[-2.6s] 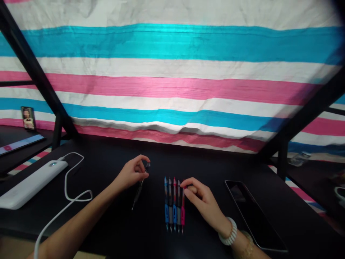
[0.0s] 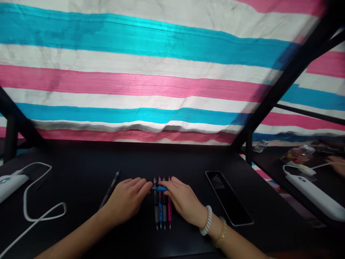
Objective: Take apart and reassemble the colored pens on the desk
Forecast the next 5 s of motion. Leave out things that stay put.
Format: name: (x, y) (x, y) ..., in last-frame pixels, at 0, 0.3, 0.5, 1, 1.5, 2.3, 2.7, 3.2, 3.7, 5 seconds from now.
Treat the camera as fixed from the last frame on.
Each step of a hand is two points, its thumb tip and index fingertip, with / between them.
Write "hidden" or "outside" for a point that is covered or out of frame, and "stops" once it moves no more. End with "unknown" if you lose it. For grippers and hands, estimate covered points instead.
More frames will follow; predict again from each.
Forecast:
blue pen: (154, 189) (152, 193) (153, 196) (152, 187) (153, 187) (152, 189) (151, 187) (150, 186) (152, 186) (164, 172)
left hand: (147, 190)/(150, 187) (149, 195)/(146, 199) (152, 195)/(145, 207) (150, 190)/(147, 194) (150, 191)/(149, 189) (149, 190)/(151, 184) (148, 189)/(152, 182) (148, 187)/(151, 181) (146, 187)/(149, 183) (143, 177)/(144, 172)
right hand: (165, 191)/(159, 185) (166, 190)/(162, 197) (166, 192)/(165, 202) (167, 185)/(163, 186) (164, 189)/(162, 185) (164, 188)/(165, 186) (166, 182)/(167, 188) (165, 185)/(168, 189) (163, 190)/(163, 187) (177, 174)/(176, 177)

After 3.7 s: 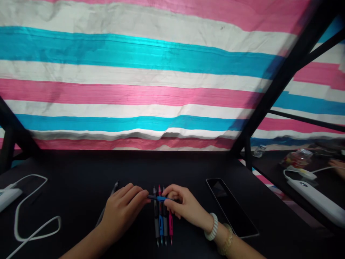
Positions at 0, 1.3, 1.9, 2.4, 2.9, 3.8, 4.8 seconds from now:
blue pen: (152, 197) (164, 181) (154, 184) (155, 191) (154, 192) (154, 194) (154, 196)
left hand: (146, 198)/(149, 194) (142, 187)/(143, 182) (142, 187)/(142, 181) (146, 192)/(145, 184) (146, 194)/(145, 190) (147, 197)/(146, 196) (147, 196)/(146, 196)
right hand: (163, 201)/(163, 198) (177, 183)/(176, 186) (177, 185)/(176, 187) (171, 191)/(168, 188) (172, 190)/(169, 186) (171, 196)/(168, 190) (171, 197)/(167, 195)

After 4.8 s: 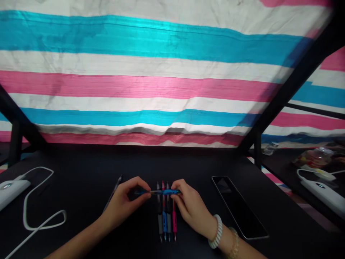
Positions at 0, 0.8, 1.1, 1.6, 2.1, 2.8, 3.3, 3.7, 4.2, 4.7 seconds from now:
blue pen: (157, 192) (157, 193) (157, 194) (157, 193) (159, 196) (152, 191) (150, 190) (135, 196) (131, 196) (122, 194)
left hand: (150, 192)/(150, 192) (152, 193)/(150, 193) (151, 193)/(150, 194) (151, 193)/(150, 191) (152, 197)/(152, 202) (143, 181)/(137, 167) (141, 180)/(132, 170) (137, 175)/(132, 166) (138, 173)/(136, 165) (133, 170)/(130, 163)
right hand: (175, 194)/(171, 192) (173, 193)/(174, 201) (172, 195)/(172, 199) (172, 196)/(170, 197) (172, 195)/(177, 207) (170, 203)/(159, 202) (168, 205)/(156, 193) (168, 204)/(160, 190) (170, 199)/(163, 191) (171, 201)/(162, 190)

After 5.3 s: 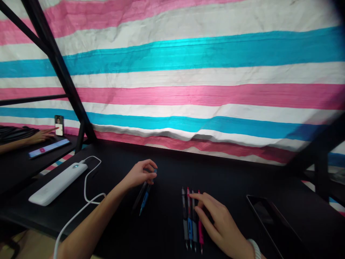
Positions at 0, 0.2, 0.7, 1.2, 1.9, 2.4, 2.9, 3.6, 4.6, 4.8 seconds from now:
black pen with gray grip: (184, 218) (184, 218) (184, 218) (184, 218) (184, 217) (185, 204) (181, 206) (183, 204) (182, 198) (182, 197)
left hand: (158, 175)/(156, 169) (156, 174)/(155, 169) (152, 177)/(155, 172) (152, 179)/(150, 172) (179, 215)/(188, 214) (180, 203)/(184, 202) (179, 207)/(176, 212) (183, 206)/(182, 212) (178, 200)/(182, 196) (178, 198)/(179, 196)
right hand: (198, 209)/(189, 195) (198, 208)/(189, 194) (198, 208)/(189, 195) (198, 208)/(189, 194) (204, 197)/(198, 192) (196, 208)/(192, 212) (196, 207)/(190, 212) (202, 209)/(189, 199) (196, 204)/(193, 202) (198, 198)/(197, 207)

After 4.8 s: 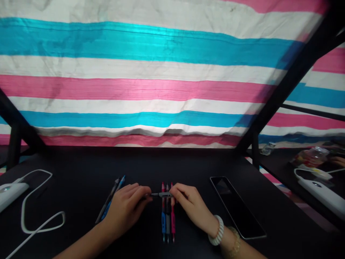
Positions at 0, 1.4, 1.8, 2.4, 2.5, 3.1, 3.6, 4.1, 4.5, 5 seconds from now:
black pen with gray grip: (154, 194) (154, 193) (154, 193) (155, 189) (155, 188) (158, 185) (169, 176) (169, 174) (167, 174) (157, 178)
left hand: (150, 197)/(151, 194) (149, 193)/(151, 189) (147, 193)/(151, 189) (144, 189)/(142, 180) (143, 187)/(140, 177) (143, 183)/(136, 186) (140, 179)/(141, 179) (141, 180)/(144, 175) (140, 180)/(142, 171) (140, 178)/(138, 178)
right hand: (169, 191)/(169, 200) (167, 193)/(171, 199) (166, 196)/(168, 199) (171, 193)/(174, 193) (171, 194)/(174, 193) (178, 188)/(179, 188) (178, 182)/(179, 186) (178, 181)/(178, 182) (179, 180)/(179, 181) (177, 183)/(178, 184)

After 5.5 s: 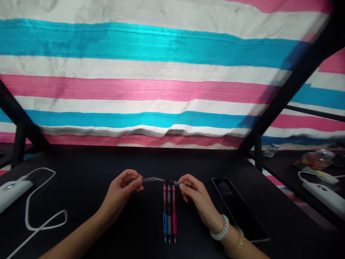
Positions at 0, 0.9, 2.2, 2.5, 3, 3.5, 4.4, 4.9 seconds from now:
black pen with gray grip: (158, 180) (159, 185) (159, 187) (158, 187) (158, 189) (158, 190) (159, 191) (159, 194)
left hand: (143, 178)/(140, 177) (147, 185)/(143, 184) (149, 187)/(144, 186) (148, 188)/(143, 186) (150, 190)/(145, 189) (150, 188)/(144, 188) (150, 190)/(145, 188) (146, 194)/(145, 196)
right hand: (178, 184)/(180, 186) (178, 185)/(171, 180) (179, 186)/(177, 186) (178, 186)/(176, 186) (178, 190)/(171, 182) (176, 192)/(172, 187) (176, 189)/(177, 200) (174, 192)/(183, 206)

